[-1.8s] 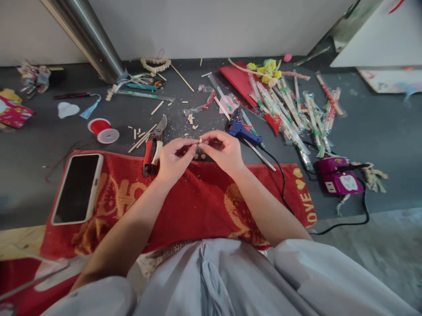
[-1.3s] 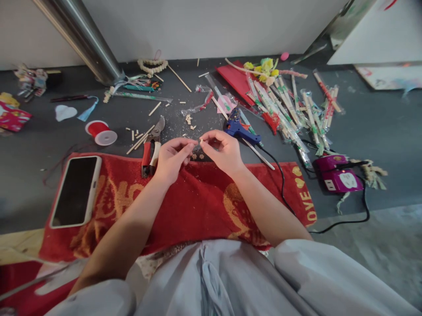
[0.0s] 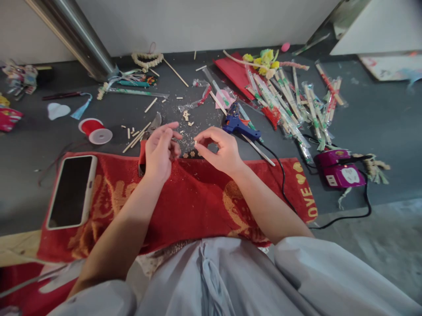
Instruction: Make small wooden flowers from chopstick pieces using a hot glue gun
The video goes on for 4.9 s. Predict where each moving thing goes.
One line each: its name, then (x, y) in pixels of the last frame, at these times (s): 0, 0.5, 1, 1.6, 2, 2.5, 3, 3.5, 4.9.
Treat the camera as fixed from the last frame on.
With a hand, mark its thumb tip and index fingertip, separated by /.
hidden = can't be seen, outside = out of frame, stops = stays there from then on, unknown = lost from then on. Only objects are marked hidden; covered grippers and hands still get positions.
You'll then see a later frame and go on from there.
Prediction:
left hand: (172, 124)/(176, 124) (197, 145)/(194, 147) (196, 144)/(194, 144) (193, 145)/(195, 145) (193, 144)/(194, 145) (196, 145)/(194, 146) (199, 145)/(194, 148) (198, 148)/(193, 151) (195, 146)/(192, 147)

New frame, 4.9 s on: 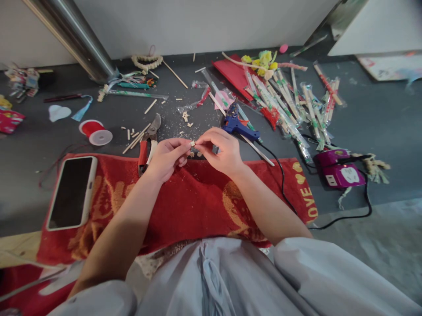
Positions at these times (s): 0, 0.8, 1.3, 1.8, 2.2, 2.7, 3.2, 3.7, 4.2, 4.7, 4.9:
blue hot glue gun: (236, 126) (236, 126) (234, 125) (234, 123) (251, 97) (251, 102) (221, 119) stops
small wooden flower cluster: (193, 143) (191, 141) (187, 139) (189, 139) (189, 139) (186, 137) (179, 133) stops
left hand: (194, 147)/(192, 147) (193, 144)/(190, 147) (188, 139)/(188, 142) (190, 140)/(189, 144) (190, 140)/(189, 143) (186, 138)/(187, 141) (178, 133)/(180, 136) stops
right hand: (196, 145)/(197, 148) (202, 142)/(203, 149) (240, 129)/(239, 119) (237, 133)/(243, 121) (245, 111)/(244, 109) (253, 92)/(235, 115) (221, 124)/(219, 145) (218, 129)/(220, 149) stops

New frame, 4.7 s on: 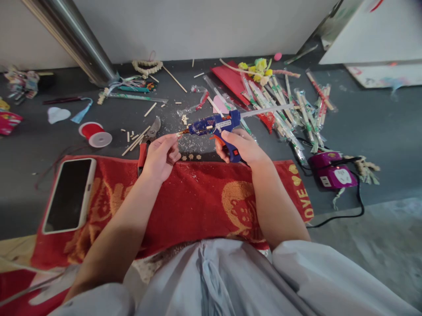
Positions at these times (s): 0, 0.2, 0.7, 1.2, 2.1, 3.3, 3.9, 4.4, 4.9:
blue hot glue gun: (219, 125) (219, 125) (238, 109) (229, 127) (233, 129) stops
small wooden flower cluster: (179, 134) (179, 134) (174, 132) (175, 132) (170, 132) (179, 136) (188, 142) stops
short chopstick piece: hidden hidden hidden hidden (187, 126) (192, 138) stops
left hand: (177, 136)/(179, 138) (177, 137)/(179, 139) (173, 133)/(176, 134) (173, 133)/(177, 135) (170, 133)/(171, 136) (179, 137)/(178, 140) (189, 144)/(186, 147) stops
right hand: (218, 131)/(221, 150) (220, 132)/(221, 150) (227, 117)/(226, 122) (236, 136)/(235, 121) (189, 128)/(189, 132) (191, 142)/(191, 137) (192, 139)/(189, 138) (192, 140)/(187, 140) (191, 141)/(190, 144)

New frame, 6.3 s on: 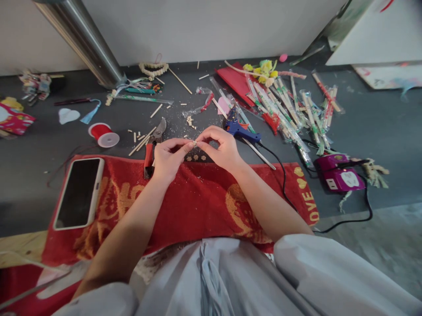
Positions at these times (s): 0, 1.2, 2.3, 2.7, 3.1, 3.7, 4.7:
small wooden flower cluster: (195, 143) (196, 142) (187, 137) (186, 137) (189, 138) (192, 139) (194, 143)
left hand: (195, 143)/(192, 144) (195, 144)/(194, 144) (188, 137)/(185, 142) (187, 136)/(183, 141) (190, 138)/(186, 143) (194, 140)/(189, 143) (197, 143)/(192, 148)
right hand: (196, 142)/(197, 145) (195, 143)/(197, 146) (201, 135)/(197, 139) (204, 135)/(203, 136) (204, 136)/(208, 142) (194, 143)/(196, 141) (198, 146)/(195, 147)

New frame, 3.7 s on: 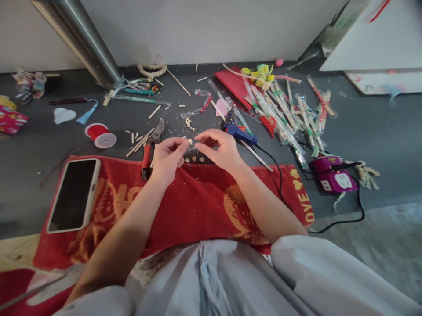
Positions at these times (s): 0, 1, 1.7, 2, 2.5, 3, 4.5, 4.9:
blue hot glue gun: (237, 133) (237, 133) (237, 133) (237, 133) (237, 133) (237, 133) (250, 107) (224, 111)
small wooden flower cluster: (191, 141) (193, 145) (195, 145) (196, 144) (194, 146) (194, 146) (186, 139) (182, 135)
left hand: (192, 142)/(187, 145) (196, 145)/(191, 150) (180, 137)/(176, 144) (181, 140)/(174, 133) (197, 147)/(191, 150) (196, 147)/(191, 152) (188, 141)/(186, 144) (184, 137)/(180, 140)
right hand: (193, 145)/(194, 143) (197, 148)/(194, 149) (196, 147)/(195, 148) (196, 145)/(195, 145) (194, 148)/(194, 149) (194, 147)/(194, 149) (248, 111)/(242, 114) (229, 118)/(220, 137)

